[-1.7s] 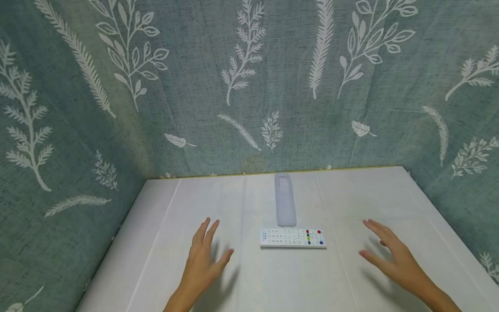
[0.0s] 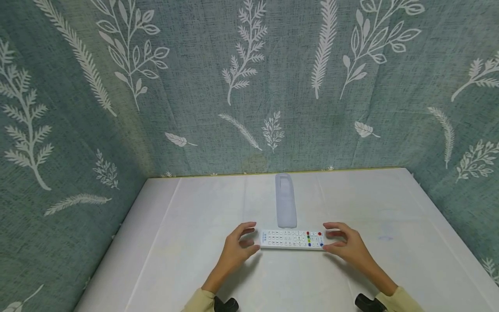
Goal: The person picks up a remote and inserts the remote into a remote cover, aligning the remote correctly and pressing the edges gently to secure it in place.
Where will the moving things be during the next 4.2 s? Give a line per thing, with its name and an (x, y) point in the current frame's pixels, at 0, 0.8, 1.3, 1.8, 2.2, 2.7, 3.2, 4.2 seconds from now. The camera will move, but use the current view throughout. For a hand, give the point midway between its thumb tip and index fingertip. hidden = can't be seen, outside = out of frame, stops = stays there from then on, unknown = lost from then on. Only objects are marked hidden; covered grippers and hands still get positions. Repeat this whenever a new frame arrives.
white remote control: (293, 239) (292, 238) (293, 236) (293, 234) (293, 231) stops
left hand: (251, 234) (257, 237) (256, 236) (256, 237) (255, 234) (256, 235) (259, 241) (261, 240)
right hand: (316, 235) (315, 238) (315, 233) (315, 231) (317, 225) (317, 220) (315, 216) (310, 212)

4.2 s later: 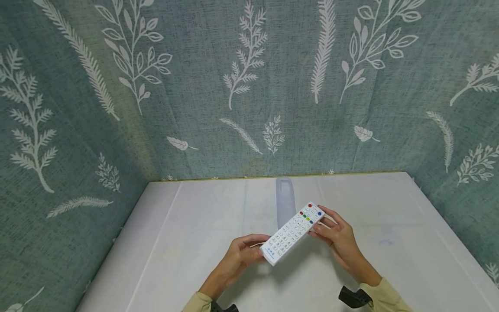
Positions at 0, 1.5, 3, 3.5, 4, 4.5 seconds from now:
white remote control: (293, 233) (288, 229) (288, 218) (290, 213) (290, 206) (292, 197)
left hand: (261, 244) (269, 233) (272, 220) (275, 215) (277, 208) (278, 196)
right hand: (310, 215) (294, 218) (287, 216) (288, 211) (289, 203) (289, 194)

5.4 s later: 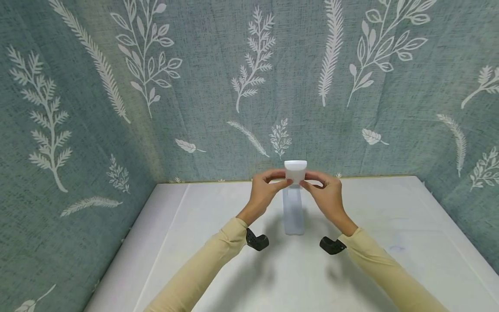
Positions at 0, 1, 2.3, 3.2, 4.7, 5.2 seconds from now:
white remote control: (295, 175) (290, 165) (290, 170) (288, 171) stops
left hand: (284, 176) (279, 165) (280, 168) (277, 171) stops
right hand: (294, 178) (289, 166) (289, 169) (287, 175) (290, 194) (293, 194)

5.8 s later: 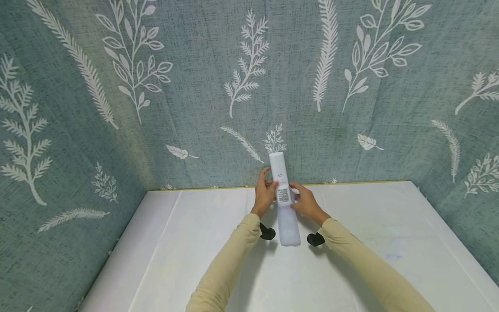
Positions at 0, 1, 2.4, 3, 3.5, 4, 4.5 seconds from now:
white remote control: (281, 179) (286, 182) (287, 187) stops
translucent remote cover: (288, 218) (289, 222) (284, 229) stops
left hand: (267, 174) (273, 192) (272, 198) stops

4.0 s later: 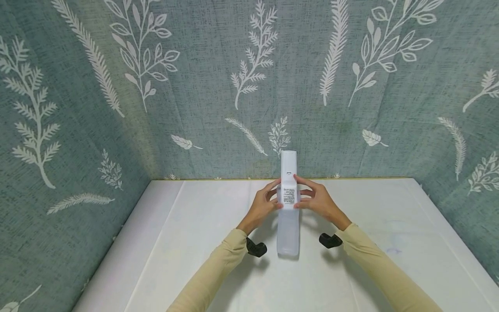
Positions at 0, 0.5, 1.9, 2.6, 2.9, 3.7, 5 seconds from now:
white remote control: (288, 182) (288, 184) (287, 187) (287, 188) (287, 188) (287, 190) (288, 193)

